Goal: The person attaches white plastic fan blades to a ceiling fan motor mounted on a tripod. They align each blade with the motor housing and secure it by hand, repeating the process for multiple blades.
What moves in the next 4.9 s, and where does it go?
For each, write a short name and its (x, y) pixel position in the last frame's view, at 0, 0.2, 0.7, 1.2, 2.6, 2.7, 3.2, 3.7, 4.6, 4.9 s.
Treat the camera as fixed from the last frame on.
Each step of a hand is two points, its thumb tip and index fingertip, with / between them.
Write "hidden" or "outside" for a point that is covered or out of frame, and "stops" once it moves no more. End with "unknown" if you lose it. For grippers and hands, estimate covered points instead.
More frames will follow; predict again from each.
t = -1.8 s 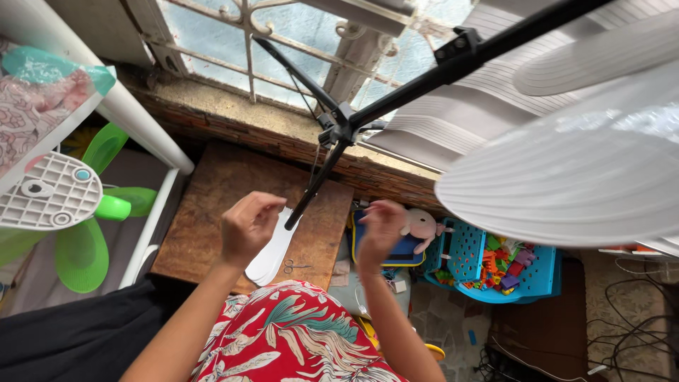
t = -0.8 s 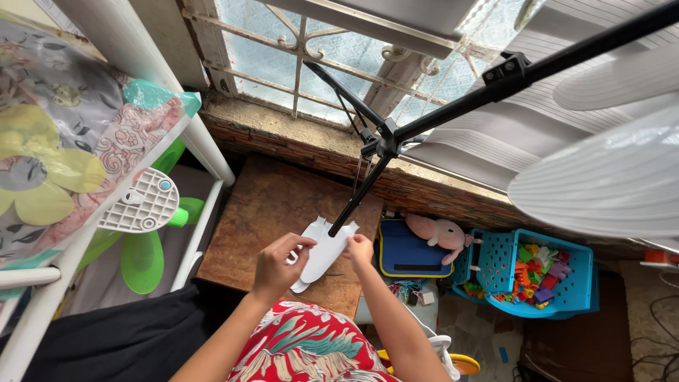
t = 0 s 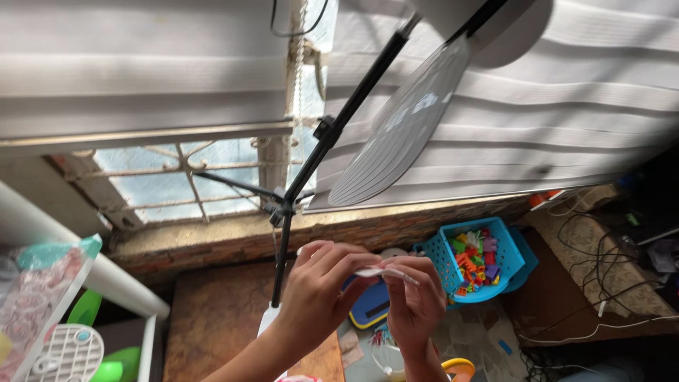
white plastic fan blade: (380, 273) (404, 291) (290, 174) outside outside outside outside outside outside outside
white fan motor with domed hub: (493, 21) (493, 21) (493, 21) (493, 21) outside outside outside outside outside outside
left hand: (373, 281)/(375, 257) (354, 292)/(356, 267) (434, 177)/(421, 111) outside outside outside outside outside outside outside
right hand: (388, 272)/(390, 265) (442, 283)/(447, 280) (454, 167)/(456, 135) (578, 32)/(624, 2) (520, 14)/outside (522, 13)/outside (520, 14)/outside (518, 15)/outside (521, 12)/outside (522, 11)/outside

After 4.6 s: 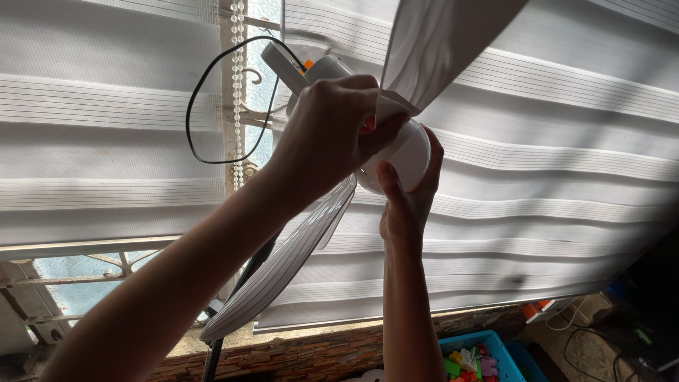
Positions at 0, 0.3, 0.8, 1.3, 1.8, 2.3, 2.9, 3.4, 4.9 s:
white plastic fan blade: (440, 48) (426, 47) (433, 48) (244, 236) (302, 246) (308, 257) stops
white plastic fan blade: outside outside outside outside outside outside outside outside (266, 114)
white fan motor with domed hub: (384, 143) (381, 142) (373, 139) (340, 121) (332, 133) (332, 133) (332, 133) (332, 133) (404, 143)
left hand: (400, 122)/(404, 111) (397, 130)/(403, 112) (394, 138)/(392, 125) (312, 187)/(316, 165) (288, 254)/(285, 230) outside outside outside (385, 144)/(387, 121)
right hand: (381, 166)/(422, 130) (381, 166)/(421, 131) (381, 171)/(421, 133) (435, 171)/(438, 140) (344, 241)/(389, 197) outside/(281, 376) outside outside (370, 179)/(448, 137)

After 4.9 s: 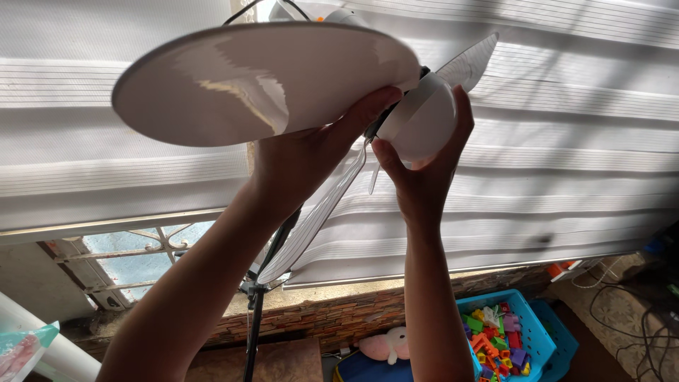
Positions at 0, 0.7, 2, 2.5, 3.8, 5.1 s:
white plastic fan blade: (265, 83) (304, 97) (326, 100) (282, 178) (322, 226) (322, 226)
white fan motor with domed hub: (408, 106) (404, 112) (398, 104) (373, 83) hidden (357, 125)
left hand: (386, 109)/(387, 84) (391, 122)/(400, 88) (391, 113)/(384, 90) (380, 127)/(377, 107) outside outside/(230, 361)
right hand: (375, 145)/(456, 98) (375, 145)/(449, 92) (377, 146)/(439, 83) (377, 156)/(441, 79) (292, 342)/(290, 340) (263, 369)/(266, 365)

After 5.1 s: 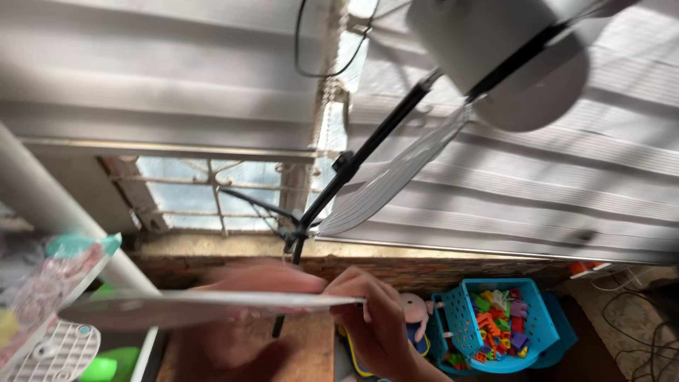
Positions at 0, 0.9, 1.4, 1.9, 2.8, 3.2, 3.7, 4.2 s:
white plastic fan blade: (217, 308) outside outside outside outside (400, 4) hidden hidden
white fan motor with domed hub: (504, 53) (547, 63) (548, 65) (545, 64) (531, 31) (519, 89) stops
left hand: (304, 317)/(306, 288) (570, 14)/outside (552, 43)/(559, 19) (564, 26)/(565, 6) (531, 55)/(535, 10) (193, 264)/(238, 233) (247, 308)/(294, 283) (277, 342)/(321, 307)
right hand: (327, 301)/(329, 298) (515, 97)/(615, 53) (513, 94)/(608, 46) (519, 89)/(604, 39) (534, 111)/(646, 39) (588, 318)/(581, 261) (459, 368)/(430, 294) outside/(516, 370)

